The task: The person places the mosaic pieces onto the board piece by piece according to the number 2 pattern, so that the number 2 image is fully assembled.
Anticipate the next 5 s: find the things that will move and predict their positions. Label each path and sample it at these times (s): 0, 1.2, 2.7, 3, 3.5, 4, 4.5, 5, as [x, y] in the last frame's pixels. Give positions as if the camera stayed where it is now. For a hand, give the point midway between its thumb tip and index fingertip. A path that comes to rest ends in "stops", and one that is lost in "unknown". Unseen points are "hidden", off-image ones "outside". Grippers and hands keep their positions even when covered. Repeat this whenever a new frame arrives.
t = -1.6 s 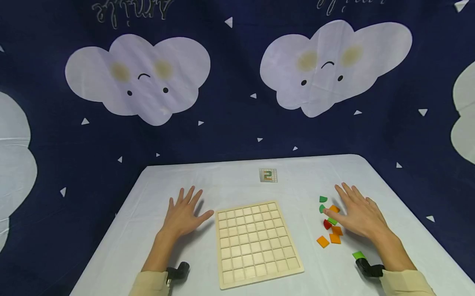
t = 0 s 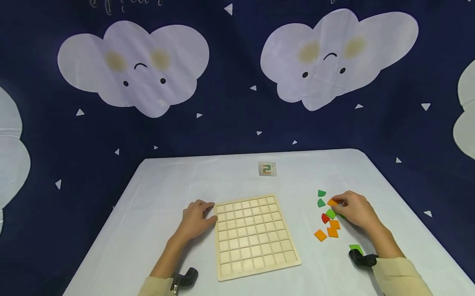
orange square mosaic tile: [332, 203] [328, 202] [296, 207] [290, 208] [286, 210] [282, 211] [273, 210] [263, 211]
left hand: [216, 211] [219, 214] [221, 221] stops
right hand: [334, 203] [328, 203] [296, 207] [290, 208] [286, 211] [281, 212] [273, 211] [262, 211]

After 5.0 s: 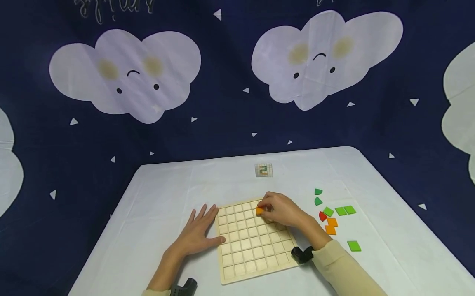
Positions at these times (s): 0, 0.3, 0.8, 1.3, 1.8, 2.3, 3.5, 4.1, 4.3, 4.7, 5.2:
orange square mosaic tile: [260, 211] [256, 213] [250, 213] [244, 215] [239, 217] stops
right hand: [259, 212] [256, 214] [250, 214] [243, 217] [239, 218] [239, 217] [250, 211] [259, 208] [263, 205] [277, 203] [294, 202]

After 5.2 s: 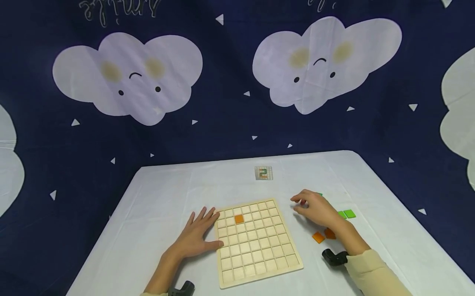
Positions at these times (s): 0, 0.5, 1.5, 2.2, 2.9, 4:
light green square mosaic tile: hidden hidden [328, 214] [327, 212] [308, 210] [282, 212]
right hand: [293, 205] [310, 206] [326, 214] [325, 213] [308, 210] [280, 212]

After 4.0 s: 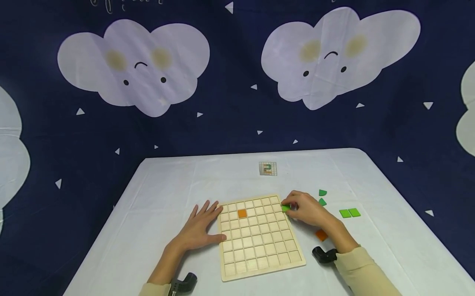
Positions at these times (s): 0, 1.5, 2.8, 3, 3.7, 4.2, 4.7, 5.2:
light green square mosaic tile: [286, 209] [263, 210] [251, 212] stops
right hand: [284, 209] [261, 211] [250, 215] [250, 215] [262, 211] [274, 206] [292, 204] [309, 202]

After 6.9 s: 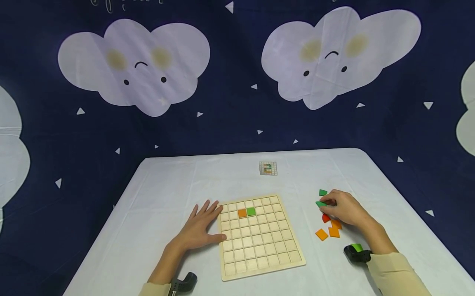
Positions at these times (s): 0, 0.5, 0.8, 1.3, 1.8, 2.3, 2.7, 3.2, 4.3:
dark green quarter-circle mosaic tile: [321, 204] [315, 203] [310, 204] [301, 203] [293, 202] [285, 202] [278, 204] [272, 205] [261, 209]
right hand: [321, 206] [315, 206] [311, 206] [302, 205] [292, 205] [285, 205] [278, 206] [271, 207] [260, 212]

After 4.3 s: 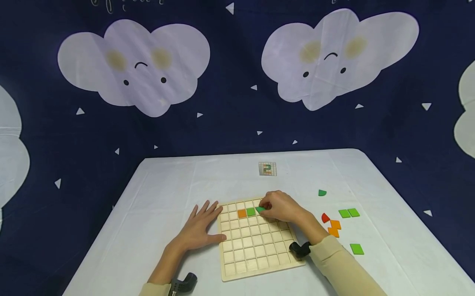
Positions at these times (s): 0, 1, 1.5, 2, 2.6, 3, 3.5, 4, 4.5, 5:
right hand: [260, 212] [259, 213] [264, 212] [276, 210] [297, 207] [314, 207] [334, 208] [344, 213] [345, 214] [340, 212]

